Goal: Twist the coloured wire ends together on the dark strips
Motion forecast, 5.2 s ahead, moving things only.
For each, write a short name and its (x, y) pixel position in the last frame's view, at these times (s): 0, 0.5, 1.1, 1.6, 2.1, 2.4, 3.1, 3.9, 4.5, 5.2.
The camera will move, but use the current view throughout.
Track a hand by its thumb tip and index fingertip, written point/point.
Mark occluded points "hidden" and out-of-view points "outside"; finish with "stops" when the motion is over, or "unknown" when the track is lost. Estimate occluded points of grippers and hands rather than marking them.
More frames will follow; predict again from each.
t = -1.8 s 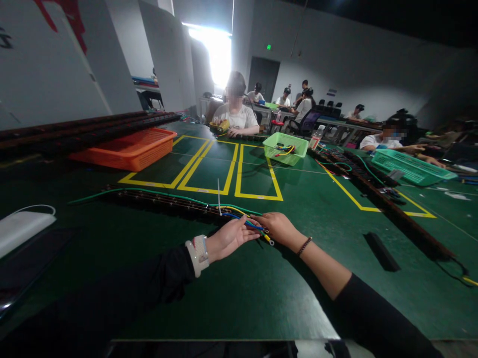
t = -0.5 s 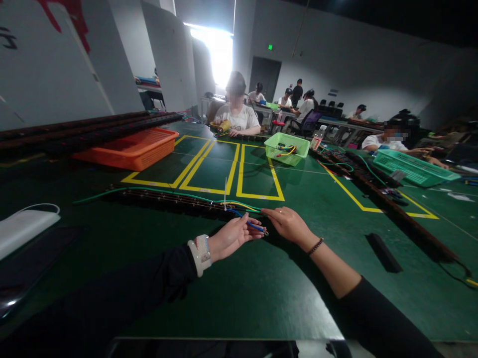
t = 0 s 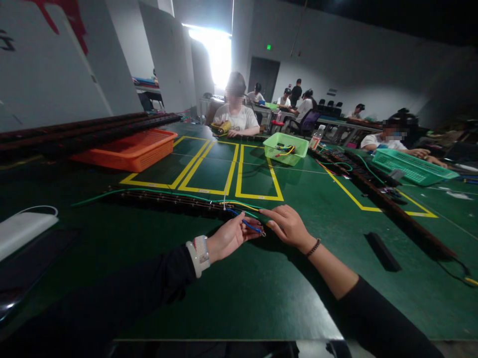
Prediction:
left hand: (246, 214)/(256, 222) (251, 214)/(261, 231) (256, 219)/(260, 239) (256, 219)/(261, 240) (257, 219)/(263, 236) (252, 217)/(262, 225) (247, 212)/(255, 217) (248, 211)/(258, 218) (247, 214)/(258, 212) (248, 211)/(259, 211)
right hand: (266, 225)/(258, 215) (264, 223)/(255, 219) (261, 218)/(258, 210) (253, 221)/(252, 212) (253, 220)/(253, 219) (252, 213)/(254, 220) (253, 221)/(249, 215) (253, 225)/(254, 226) (252, 221)/(254, 220) (251, 225)/(246, 224)

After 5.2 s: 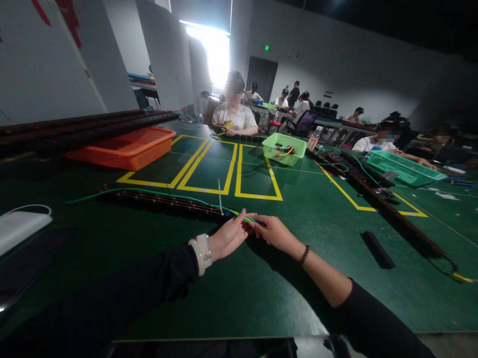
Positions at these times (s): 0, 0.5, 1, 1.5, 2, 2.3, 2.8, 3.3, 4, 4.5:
left hand: (248, 210)/(259, 211) (249, 213)/(258, 213) (249, 214)/(255, 217) (247, 212)/(252, 218) (245, 209)/(253, 219) (246, 211)/(252, 219) (246, 211)/(253, 220) (249, 211)/(257, 216) (247, 213)/(254, 221) (246, 212)/(258, 219)
right hand: (252, 224)/(246, 223) (258, 226)/(250, 218) (257, 229)/(246, 219) (259, 233)/(245, 228) (265, 215)/(262, 213) (265, 212)/(259, 211) (260, 234)/(258, 223) (261, 229)/(250, 219) (263, 221)/(258, 217) (265, 228)/(254, 221)

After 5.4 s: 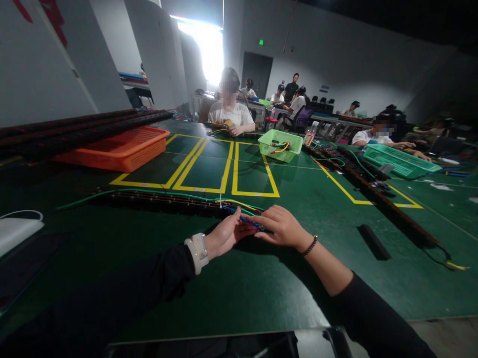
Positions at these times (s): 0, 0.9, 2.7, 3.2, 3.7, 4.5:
dark strip with coloured wire ends, long green wire and white cable tie: (181, 203) (179, 205) hidden hidden (250, 127) (250, 127)
left hand: (241, 209)/(251, 218) (262, 227)/(259, 245) (264, 238)/(260, 249) (263, 235)/(261, 248) (262, 235)/(259, 245) (53, 140)/(71, 148)
right hand: (257, 231)/(250, 217) (254, 219)/(250, 211) unknown

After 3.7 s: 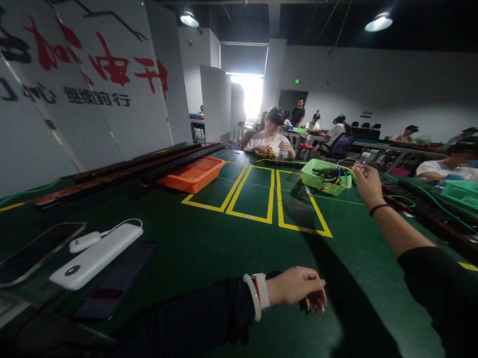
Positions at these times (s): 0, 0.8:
left hand: (327, 284)/(324, 296) (163, 170)/(169, 174)
right hand: (353, 169)/(358, 167) (307, 264)/(300, 248)

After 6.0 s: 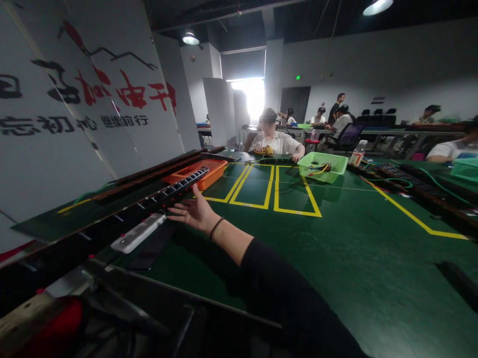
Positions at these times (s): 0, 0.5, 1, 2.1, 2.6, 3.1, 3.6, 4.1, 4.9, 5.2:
dark strip with copper rails and coloured wire ends: hidden (153, 205) (238, 214) (234, 210) (240, 209) (223, 209) stops
right hand: (197, 187)/(180, 197) (188, 182)/(179, 182) (279, 209)/(276, 208) (309, 218)/(307, 210) (313, 225)/(312, 222) (288, 233)/(289, 231) (294, 227)/(290, 229) (290, 234)/(285, 231) (293, 233)/(290, 233) (294, 231)/(292, 233)

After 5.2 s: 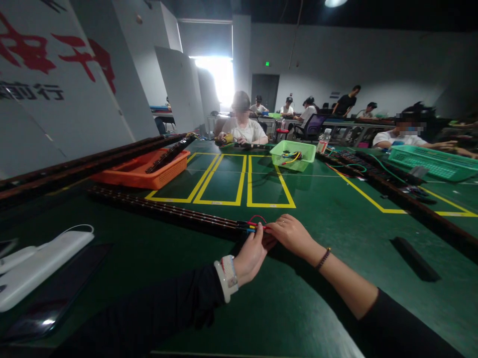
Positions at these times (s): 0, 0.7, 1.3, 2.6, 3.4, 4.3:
left hand: (263, 224)/(268, 229) (263, 225)/(274, 232) (263, 225)/(272, 230) (281, 240)/(292, 253) (265, 224)/(276, 228) (263, 224)/(271, 231)
right hand: (269, 231)/(267, 233) (268, 225)/(271, 230) (274, 233)/(282, 240) (273, 234)/(274, 220) (271, 230)/(270, 231) (274, 233)/(276, 235)

